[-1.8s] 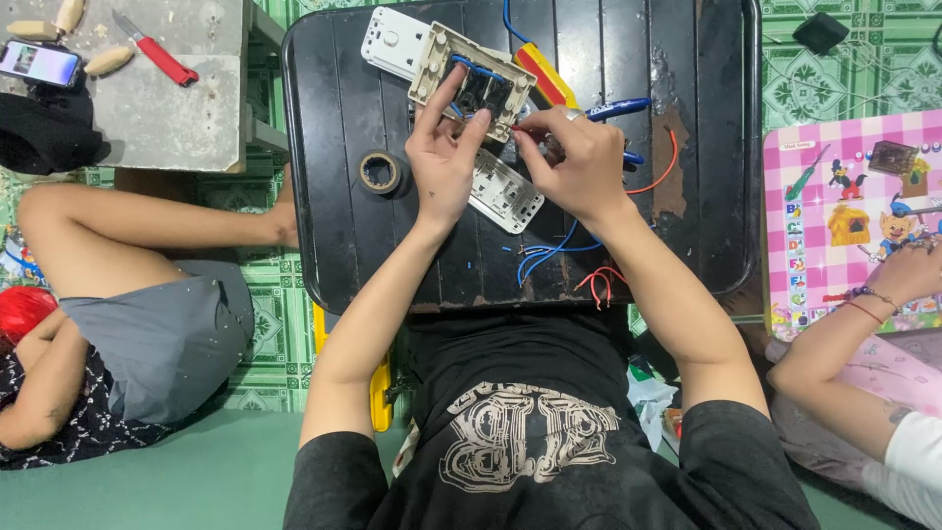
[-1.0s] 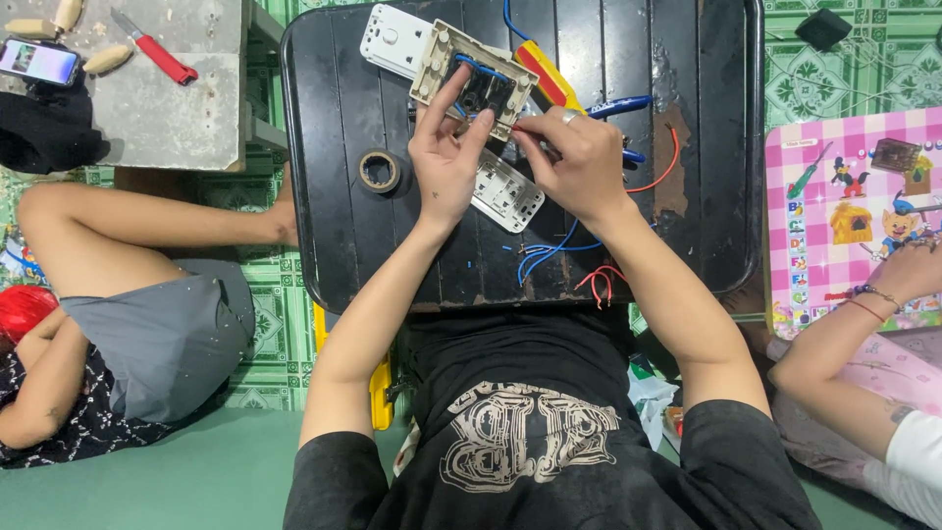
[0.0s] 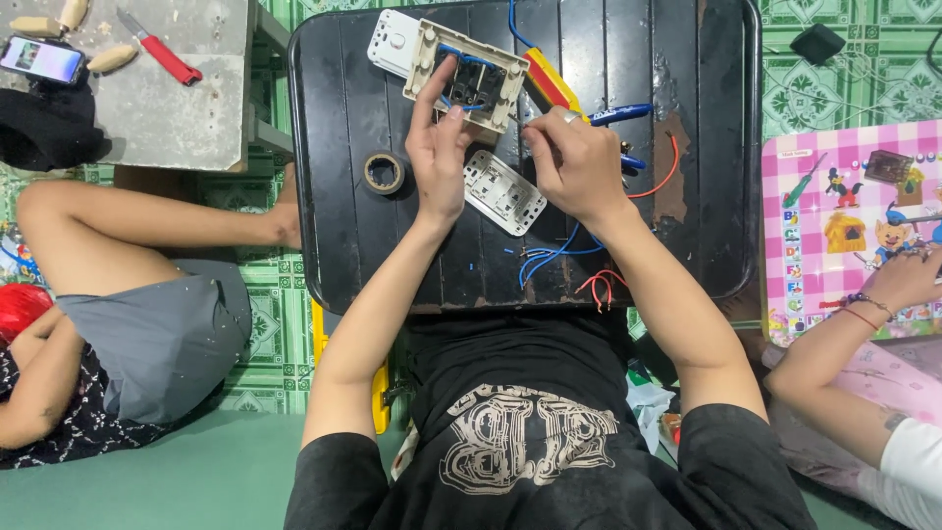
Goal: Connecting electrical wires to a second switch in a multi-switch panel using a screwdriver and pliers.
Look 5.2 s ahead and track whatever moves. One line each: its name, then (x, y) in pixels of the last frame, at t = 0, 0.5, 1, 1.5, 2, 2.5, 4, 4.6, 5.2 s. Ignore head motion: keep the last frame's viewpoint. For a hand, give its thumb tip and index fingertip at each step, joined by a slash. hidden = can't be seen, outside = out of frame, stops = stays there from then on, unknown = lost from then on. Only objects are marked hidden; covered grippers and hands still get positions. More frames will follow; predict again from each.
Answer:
left hand: (459, 108)/(449, 64) (473, 111)/(457, 70) (464, 111)/(459, 85) (480, 112)/(465, 77) (484, 114)/(464, 76) (481, 116)/(452, 75) stops

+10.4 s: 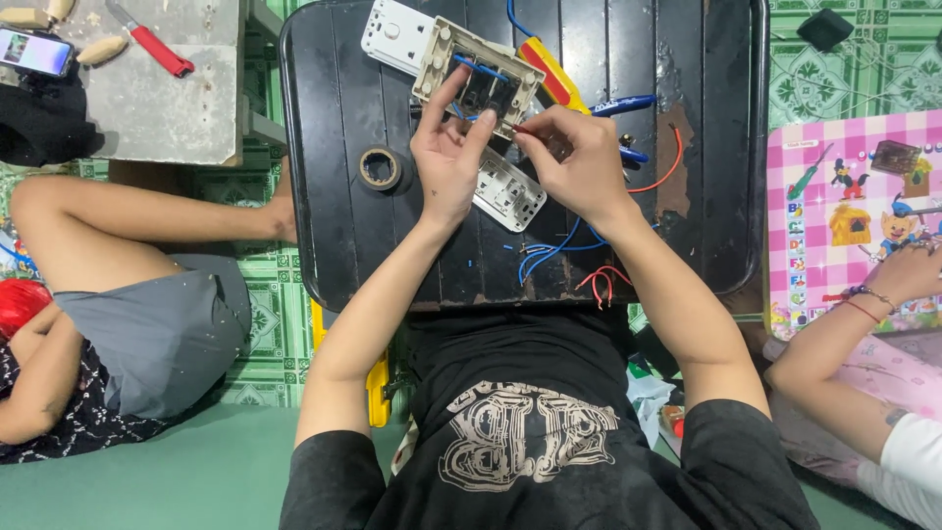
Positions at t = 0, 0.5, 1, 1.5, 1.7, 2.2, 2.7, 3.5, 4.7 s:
right hand: (516, 134)/(519, 137) (521, 130)/(521, 131) (529, 125)/(537, 128) (536, 130)/(525, 129) (537, 132)/(526, 130) (538, 133)/(525, 130) (536, 133)/(525, 125) (529, 130)/(522, 126) (531, 124)/(516, 115)

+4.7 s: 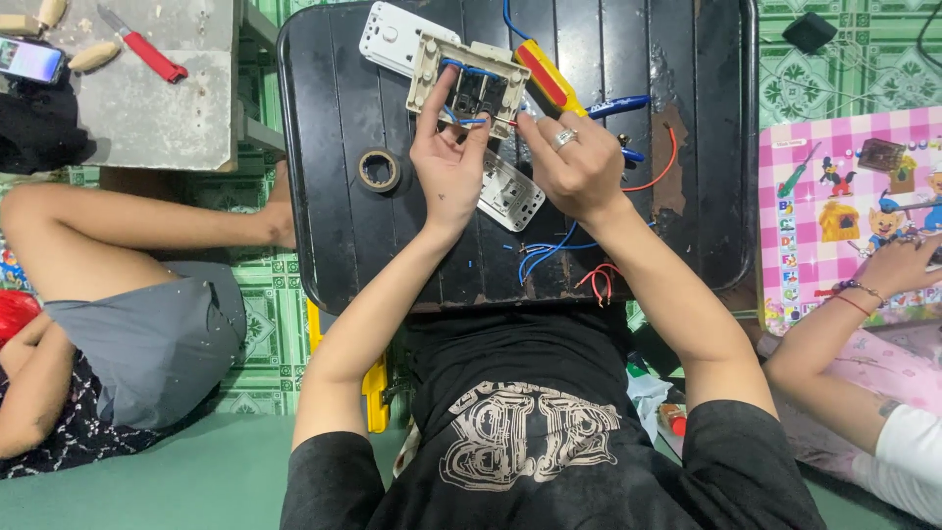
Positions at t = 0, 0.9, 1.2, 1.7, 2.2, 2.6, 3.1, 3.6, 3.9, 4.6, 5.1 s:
clear-handled tester screwdriver with red shaft: (537, 134) (544, 127) (625, 114) (600, 252) (624, 183) (562, 144) (551, 148) stops
left hand: (485, 118)/(450, 72) (467, 103)/(426, 59) (462, 100)/(420, 58) (473, 103)/(437, 58) (480, 95)/(446, 47) (481, 97)/(447, 46) (478, 110)/(449, 62) (477, 111)/(445, 61) (479, 112)/(449, 62) (480, 112)/(450, 64) (484, 115)/(455, 68)
right hand: (536, 124)/(520, 116) (530, 132)/(522, 119) (598, 118)/(624, 115) (608, 254)/(607, 251) (624, 199)/(627, 186) (562, 150)/(561, 134) (547, 150)/(537, 140) (547, 146)/(537, 136) (546, 147)/(536, 136) (547, 145)/(537, 134) (555, 143)/(541, 143)

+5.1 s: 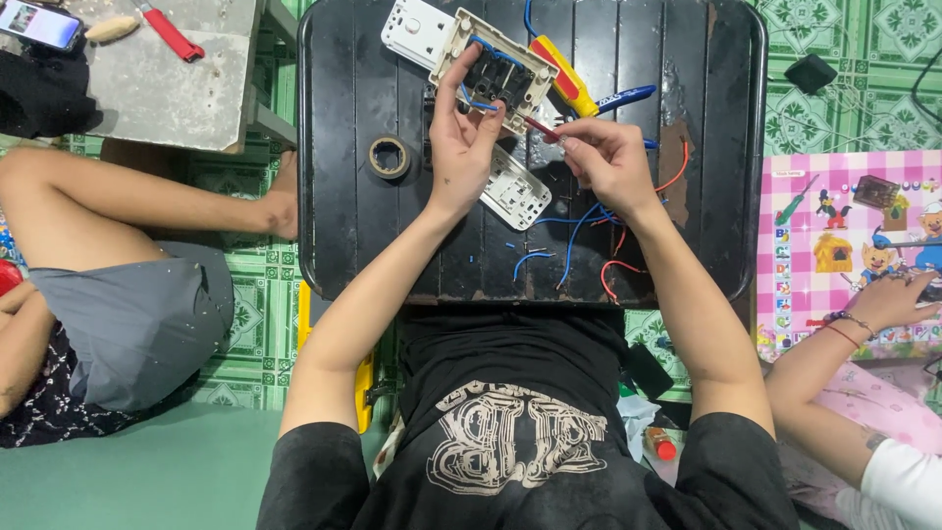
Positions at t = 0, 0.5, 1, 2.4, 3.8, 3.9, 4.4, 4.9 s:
left hand: (499, 103)/(474, 55) (497, 102)/(475, 53) (500, 109)/(472, 62) (492, 105)/(463, 59) (484, 100)/(458, 60) (486, 102)/(460, 59) (489, 101)/(463, 60) (468, 114)/(462, 57)
right hand: (566, 139)/(552, 139) (552, 146)/(549, 131) (570, 135)/(548, 123) (569, 137)/(576, 94) (574, 129)/(585, 89) (570, 136)/(585, 88) (591, 116)/(581, 94) (576, 133)/(575, 115)

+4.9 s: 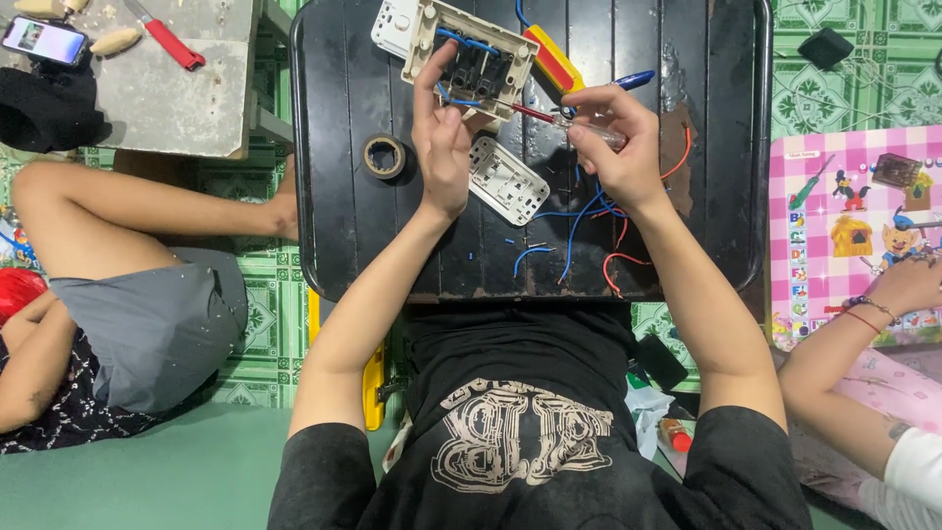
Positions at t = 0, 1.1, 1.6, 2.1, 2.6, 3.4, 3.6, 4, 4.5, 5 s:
cream multi-switch panel with blue wires: (469, 62) (469, 66) (469, 67) (468, 66) (466, 64) (470, 67) (470, 67) (466, 67) (480, 68) (519, 88)
clear-handled tester screwdriver with red shaft: (564, 122) (562, 128) (561, 130) (565, 131) (564, 126) (565, 129) (565, 129) (562, 129) (591, 120) (583, 134)
left hand: (456, 111)/(448, 52) (487, 117)/(452, 67) (485, 128)/(451, 74) (482, 125)/(447, 71) (482, 120)/(446, 65) (488, 114)/(455, 71) (489, 116)/(456, 72) (483, 113)/(457, 72) (499, 116)/(475, 76) (536, 143)/(521, 93)
right hand: (568, 125)/(566, 106) (565, 134)/(563, 119) (558, 142)/(555, 113) (567, 143)/(560, 127) (570, 142)/(562, 124) (568, 144)/(559, 125) (567, 143)/(559, 125) (567, 144)/(557, 125) (589, 116)/(586, 113) (544, 133)/(567, 103)

